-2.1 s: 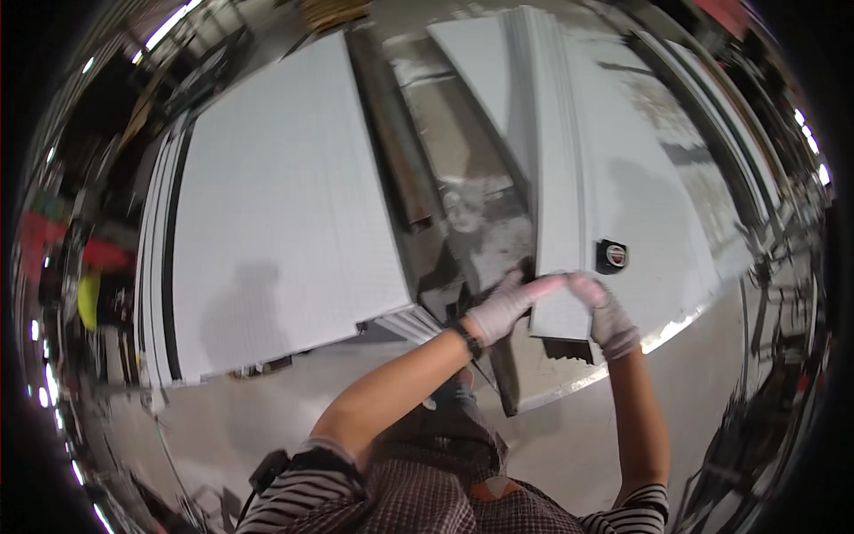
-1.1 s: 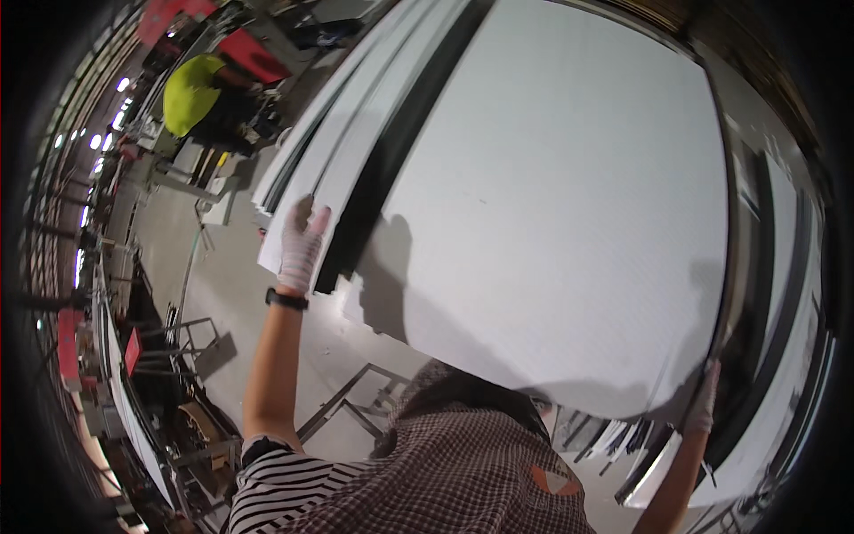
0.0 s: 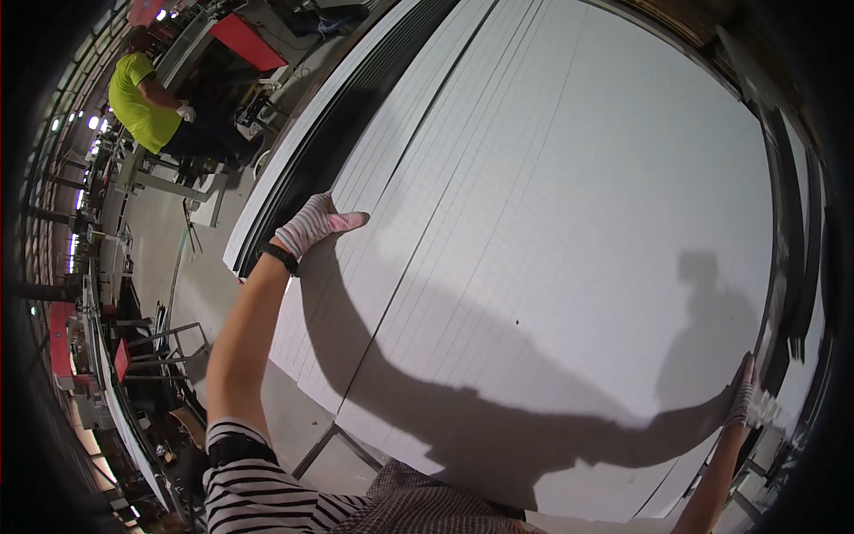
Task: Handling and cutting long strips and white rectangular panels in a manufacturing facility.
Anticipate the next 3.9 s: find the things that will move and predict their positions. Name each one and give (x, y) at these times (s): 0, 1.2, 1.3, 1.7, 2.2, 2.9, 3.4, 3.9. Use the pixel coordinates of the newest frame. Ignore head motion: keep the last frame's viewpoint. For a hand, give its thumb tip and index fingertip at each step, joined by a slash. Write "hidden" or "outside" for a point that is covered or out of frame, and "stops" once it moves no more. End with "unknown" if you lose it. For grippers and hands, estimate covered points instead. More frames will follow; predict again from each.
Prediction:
narrow stack of white strips: (307, 127) (322, 132) (336, 128) (363, 118) (329, 167) (341, 159) (356, 143) (358, 87)
left hand: (365, 225)/(333, 195) (299, 130)/(299, 141) (320, 146)/(307, 149) (350, 144)/(333, 133) (288, 243)/(288, 240) (311, 245)/(291, 239) (316, 258)/(319, 256) (288, 205)/(280, 192)
right hand: (752, 360)/(747, 357) (772, 351)/(769, 353) (772, 347)/(767, 350) (760, 334)/(761, 344) (747, 377)/(744, 371) (642, 403)/(665, 380) (428, 378)/(433, 351) (378, 401)/(384, 374)

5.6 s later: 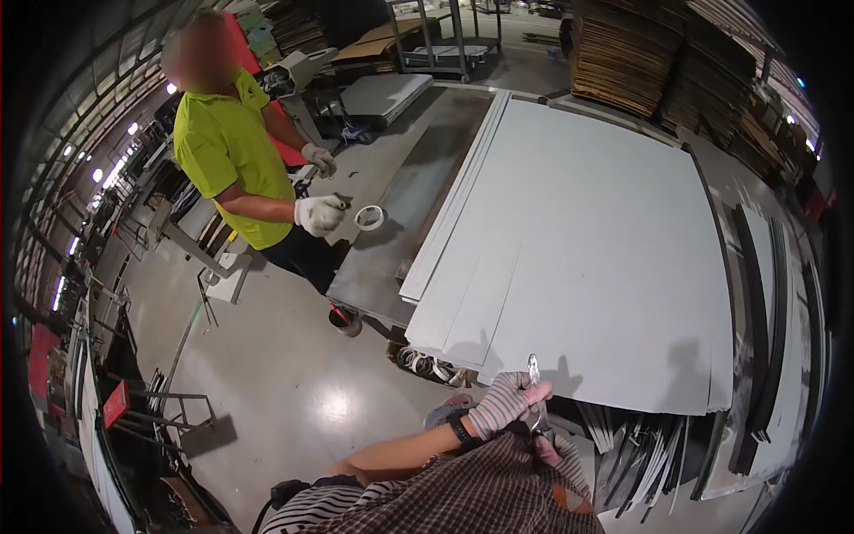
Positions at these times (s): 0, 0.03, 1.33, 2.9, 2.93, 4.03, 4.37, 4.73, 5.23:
long metal knife: (538, 400) (536, 399) (504, 389) (499, 381) (499, 381) (520, 383) (567, 409) (618, 446) (671, 496)
left hand: (551, 382)/(546, 399) (547, 379)/(545, 397) (498, 357)/(510, 379) (511, 389)/(517, 381) (512, 391)/(518, 383) (511, 346)/(528, 371) (573, 401)/(567, 398) (625, 443)/(622, 434) (670, 427)/(663, 431)
right hand: (539, 440)/(534, 436) (537, 441)/(532, 438) (508, 434)/(504, 441) (508, 425)/(505, 436) (508, 425)/(505, 436) (515, 428)/(512, 430) (588, 446)/(544, 427) (606, 470)/(574, 468) (679, 489)/(656, 485)

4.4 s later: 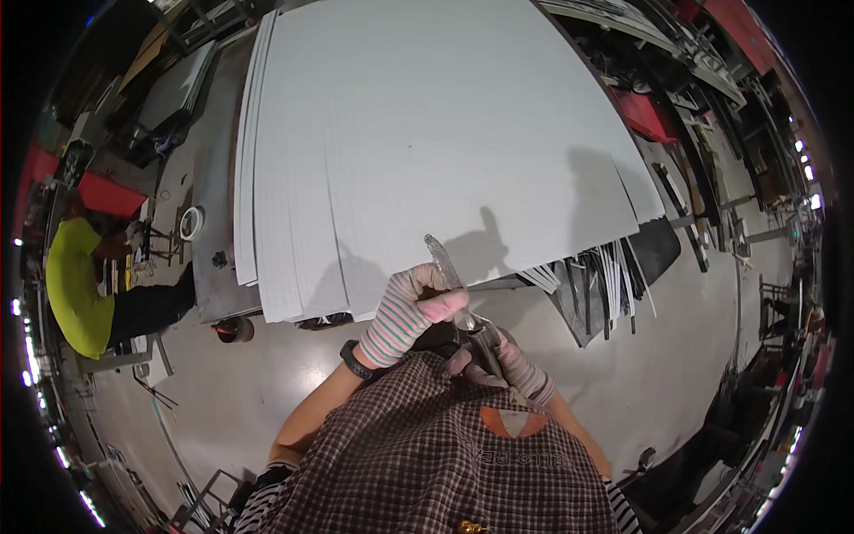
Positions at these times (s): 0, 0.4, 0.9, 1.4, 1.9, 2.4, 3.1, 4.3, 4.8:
long metal knife: (462, 310) (542, 318) (637, 334) (659, 201) (660, 194) (641, 172) (644, 173) (632, 181) (646, 280)
left hand: (463, 296)/(458, 293) (555, 312)/(547, 301) (604, 265)/(598, 270) (611, 170)/(619, 156) (606, 158)/(610, 148) (600, 148)/(596, 146) (591, 138)/(602, 136) (601, 161)/(605, 152) (625, 235)/(618, 169)
right hand: (512, 335)/(455, 333) (553, 342)/(517, 356) (651, 318)/(623, 324) (668, 231)/(671, 205) (675, 224)/(671, 201) (657, 203)/(651, 178) (655, 191)/(654, 184) (641, 212)/(635, 204) (652, 306)/(651, 304)

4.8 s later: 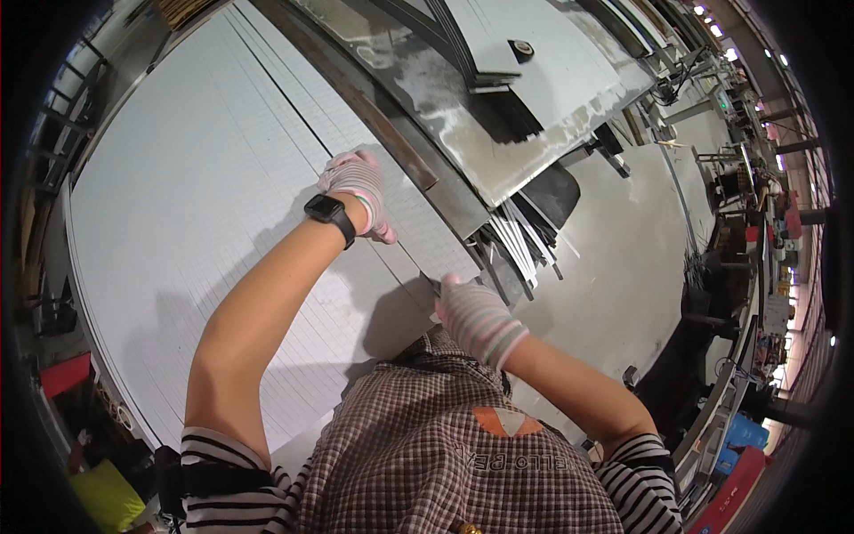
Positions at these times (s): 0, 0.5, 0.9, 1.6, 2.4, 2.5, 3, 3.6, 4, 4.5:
long metal knife: (432, 283) (459, 310) (477, 289) hidden hidden hidden hidden (467, 320) (357, 266) (328, 239)
left hand: (385, 239)/(352, 157) (403, 239)/(374, 178) (404, 234)/(384, 170) (391, 198)/(372, 156) (395, 166)/(384, 154) (389, 176)/(377, 159) (394, 188)/(386, 184) (398, 259)/(373, 183) (269, 178)/(251, 116) (241, 160)/(225, 106)
right hand: (449, 316)/(454, 309) (478, 310)/(473, 328) (493, 277)/(483, 280) (475, 281)/(484, 269) (464, 295)/(471, 291) (450, 299)/(453, 289) (462, 300)/(461, 286) (466, 336)/(478, 336) (361, 274)/(374, 309) (322, 244)/(331, 245)

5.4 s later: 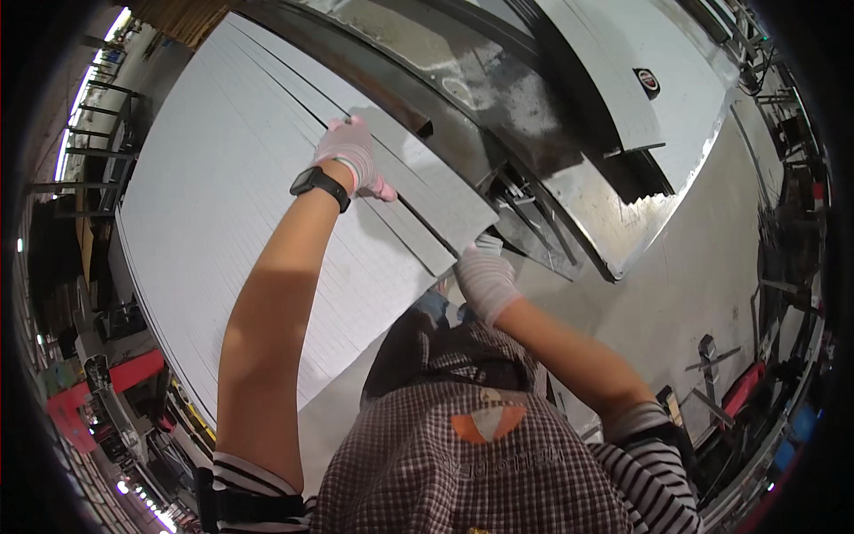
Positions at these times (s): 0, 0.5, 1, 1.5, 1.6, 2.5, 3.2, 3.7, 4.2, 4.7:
long metal knife: (458, 258) (426, 253) (449, 291) (355, 362) stops
bundle of long white strips: (394, 147) (394, 147) (394, 147) (408, 155) (412, 163) (476, 253) (528, 277) (556, 319) (652, 445) (707, 290)
left hand: (388, 199)/(347, 126) (372, 197)/(343, 125) (358, 185)/(344, 121) (386, 227)/(373, 182) (399, 247)/(383, 202) (505, 351)/(491, 324) (574, 380)/(553, 324) (599, 439)/(591, 398) (359, 309)/(385, 316) (689, 381)/(687, 304)
right hand: (465, 252)/(471, 267) (444, 252)/(449, 259) (475, 328)/(478, 315) (507, 219)/(489, 216) (523, 239)/(483, 226) (607, 354)/(597, 323) (613, 384)/(622, 328) (598, 461)/(609, 395) (704, 512)/(710, 483) (662, 419)/(683, 349)

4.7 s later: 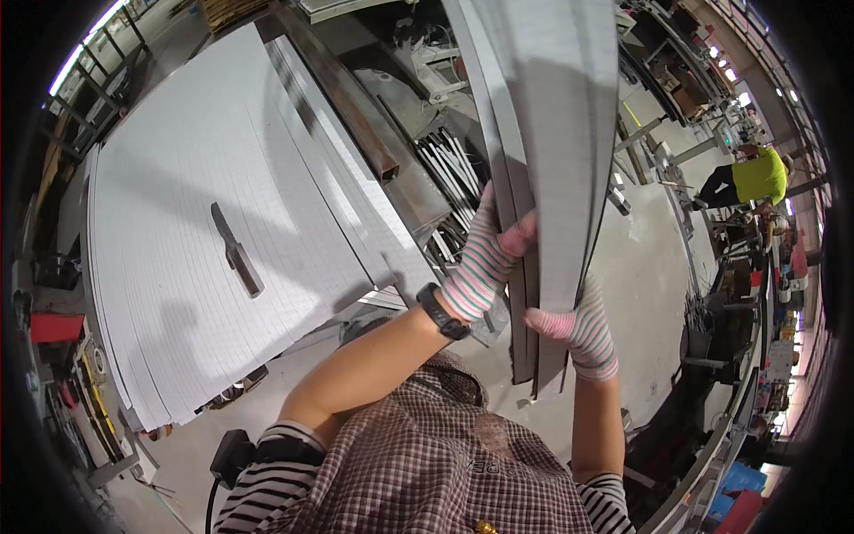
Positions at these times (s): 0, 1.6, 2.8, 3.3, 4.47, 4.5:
bundle of long white strips: (547, 174) (502, 354) (341, 233) (330, 210) (395, 236) (397, 246)
left hand: (529, 220)/(521, 177) (484, 370)/(498, 368) (297, 227)/(327, 217) (234, 182)/(268, 172) (349, 222)/(355, 217) (357, 234)/(361, 228)
right hand: (527, 318)/(544, 254) (538, 487)/(542, 472) (386, 384)/(383, 319) (312, 348)/(354, 257) (514, 351)/(508, 298) (513, 360)/(504, 305)

